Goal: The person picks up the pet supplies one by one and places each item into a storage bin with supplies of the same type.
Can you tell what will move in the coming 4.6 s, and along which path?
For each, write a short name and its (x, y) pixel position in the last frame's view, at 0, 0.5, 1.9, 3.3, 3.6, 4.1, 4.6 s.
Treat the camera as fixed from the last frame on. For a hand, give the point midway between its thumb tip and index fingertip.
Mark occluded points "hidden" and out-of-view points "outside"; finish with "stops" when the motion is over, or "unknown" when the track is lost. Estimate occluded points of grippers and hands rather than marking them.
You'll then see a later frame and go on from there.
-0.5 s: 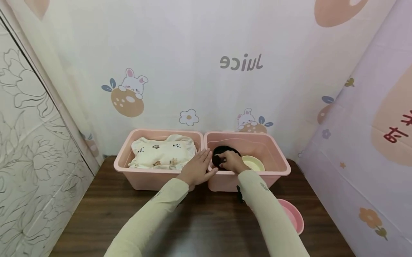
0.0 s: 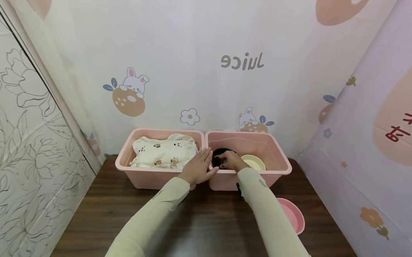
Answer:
right hand: (225, 163) (226, 165) (232, 171) (230, 171) (231, 171) (227, 168) (225, 164)

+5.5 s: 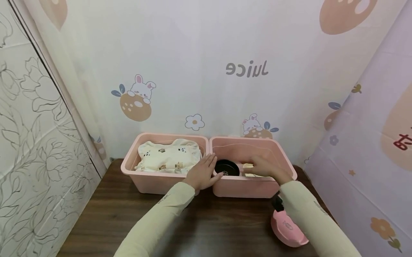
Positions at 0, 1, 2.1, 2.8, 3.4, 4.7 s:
pink pet bowl: (289, 227) (289, 227) (291, 224) (291, 224) (292, 224) (300, 191)
right hand: (244, 167) (287, 219) (282, 228) (285, 231) (287, 232) (294, 204)

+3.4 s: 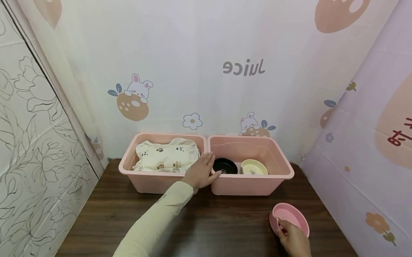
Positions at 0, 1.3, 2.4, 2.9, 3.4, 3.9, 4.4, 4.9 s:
pink pet bowl: (290, 221) (298, 188) (253, 149) (236, 147) (229, 153) (227, 158) (227, 162) (227, 164)
right hand: (285, 228) (292, 201) (248, 163) (236, 161) (228, 162) (226, 166) (225, 168) (225, 171)

